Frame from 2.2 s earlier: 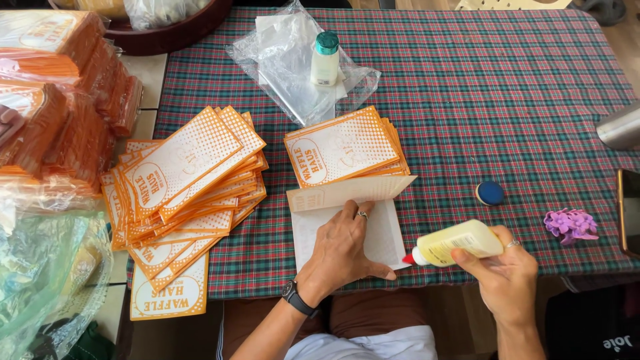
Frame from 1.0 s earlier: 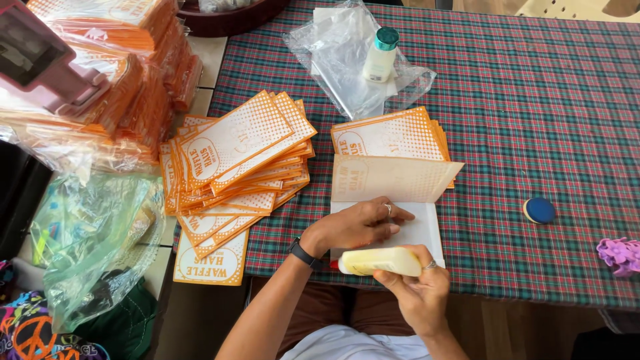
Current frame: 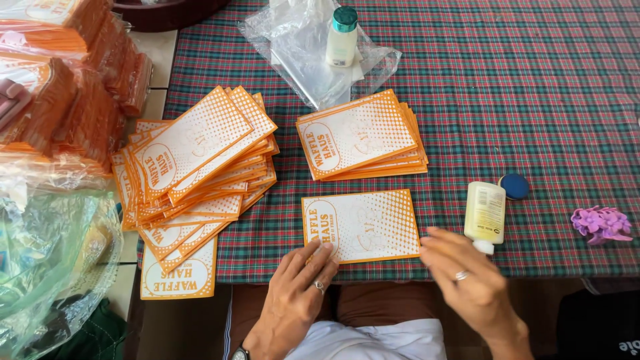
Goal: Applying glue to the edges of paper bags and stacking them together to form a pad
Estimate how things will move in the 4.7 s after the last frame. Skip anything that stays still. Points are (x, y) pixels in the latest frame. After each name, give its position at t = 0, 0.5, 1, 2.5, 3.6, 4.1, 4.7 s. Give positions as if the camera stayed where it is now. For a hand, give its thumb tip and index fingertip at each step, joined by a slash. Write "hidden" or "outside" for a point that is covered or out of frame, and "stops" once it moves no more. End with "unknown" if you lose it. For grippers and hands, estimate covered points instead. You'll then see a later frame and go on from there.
orange and white Waffle Haus paper bag: (360, 226) (359, 227) (362, 228) (208, 175) (201, 146) stops
orange and white Waffle Haus paper bag: (357, 134) (357, 134) (357, 134) (367, 225) (369, 235) (367, 234) (357, 222)
left hand: (326, 274)/(338, 259) (322, 271)/(333, 257) (356, 247)/(345, 263) (189, 205)/(207, 153) (336, 218)/(332, 225) (408, 251)/(395, 252) (387, 236)/(378, 201)
right hand: (420, 259)/(420, 250) (408, 261)/(403, 251) (413, 258)/(400, 199) (402, 245)/(384, 225) (430, 243)/(405, 240) (493, 225)/(485, 213) (482, 217)/(512, 187)

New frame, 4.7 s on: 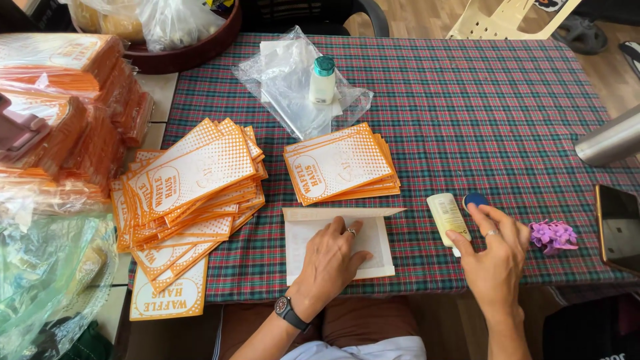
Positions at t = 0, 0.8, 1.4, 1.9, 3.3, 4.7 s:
glue bottle with red nozzle: (448, 220) (448, 220) (443, 218) (462, 215) (450, 218) (452, 215)
orange and white Waffle Haus paper bag: (340, 241) (339, 240) (340, 238) (336, 226) (335, 219) (328, 218)
left hand: (368, 254)/(359, 222) (386, 284)/(379, 230) (387, 290)/(379, 230) (389, 258)/(381, 222) (396, 264)/(374, 217) (395, 260)/(367, 223)
right hand: (450, 234)/(472, 206) (404, 269)/(393, 261) (446, 239)/(455, 228) (463, 234)/(470, 214) (454, 217)/(461, 208) (464, 215)/(469, 193)

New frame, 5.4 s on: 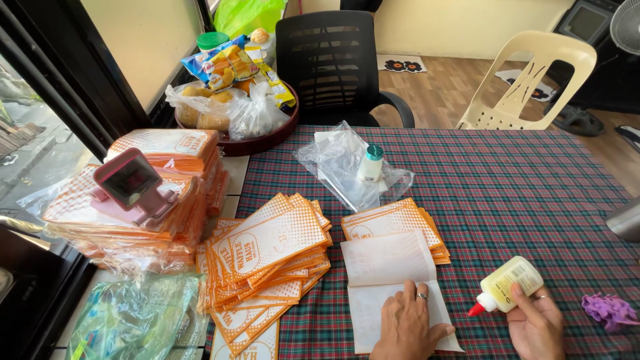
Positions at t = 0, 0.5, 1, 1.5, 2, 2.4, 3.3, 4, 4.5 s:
glue bottle with red nozzle: (509, 285) (508, 283) (511, 286) (510, 285) (528, 290) (487, 279) (493, 306) (510, 335) (468, 338)
left hand: (455, 327)/(422, 295) (455, 325)/(423, 292) (455, 324)/(421, 294) (460, 321)/(420, 294) (436, 322)/(422, 286) (443, 347)/(421, 287) outside/(421, 282) (437, 341)/(424, 287) (415, 324)/(427, 298)
right hand: (516, 286)/(513, 267) (513, 285)/(512, 267) (513, 292)/(517, 275) (514, 292)/(520, 272) (527, 299)/(537, 272) (481, 292)/(490, 274) (489, 319)/(493, 305) (508, 352)/(516, 330) (462, 349)/(471, 343)

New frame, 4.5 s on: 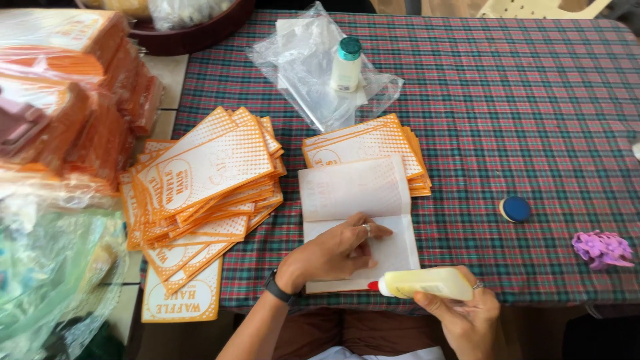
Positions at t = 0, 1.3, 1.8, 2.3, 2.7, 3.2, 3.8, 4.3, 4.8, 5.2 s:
glue bottle with red nozzle: (425, 284) (485, 225) stops
orange and white Waffle Haus paper bag: (357, 219) (356, 220) (365, 245) (358, 249) stops
left hand: (371, 263)/(389, 236) (373, 194)/(350, 157) (399, 285)/(379, 238) (324, 291)/(337, 282) (325, 289)/(334, 276) (325, 288)/(336, 276) (320, 286)/(334, 274) (323, 297)/(325, 280) (382, 261)/(378, 240) (357, 241)/(355, 211)
right hand: (418, 292)/(430, 284) (384, 299)/(384, 256) (465, 262)/(458, 253) (409, 291)/(407, 280) (407, 290)/(404, 281) (409, 286)/(408, 280) (409, 286)/(406, 277) (412, 280)/(403, 243) (415, 290)/(404, 227) (412, 286)/(403, 223)

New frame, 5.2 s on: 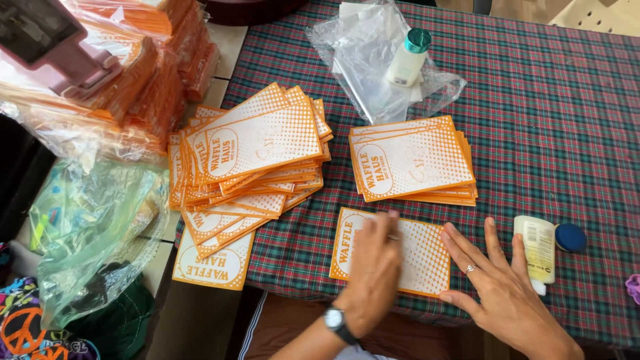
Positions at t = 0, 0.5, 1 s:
orange and white Waffle Haus paper bag: (392, 252) (389, 251) (388, 266)
left hand: (390, 242)/(393, 211) (339, 236)/(340, 200) (395, 288)/(413, 261)
right hand: (441, 298)/(444, 233) (442, 296)/(444, 230) (447, 201)/(424, 167)

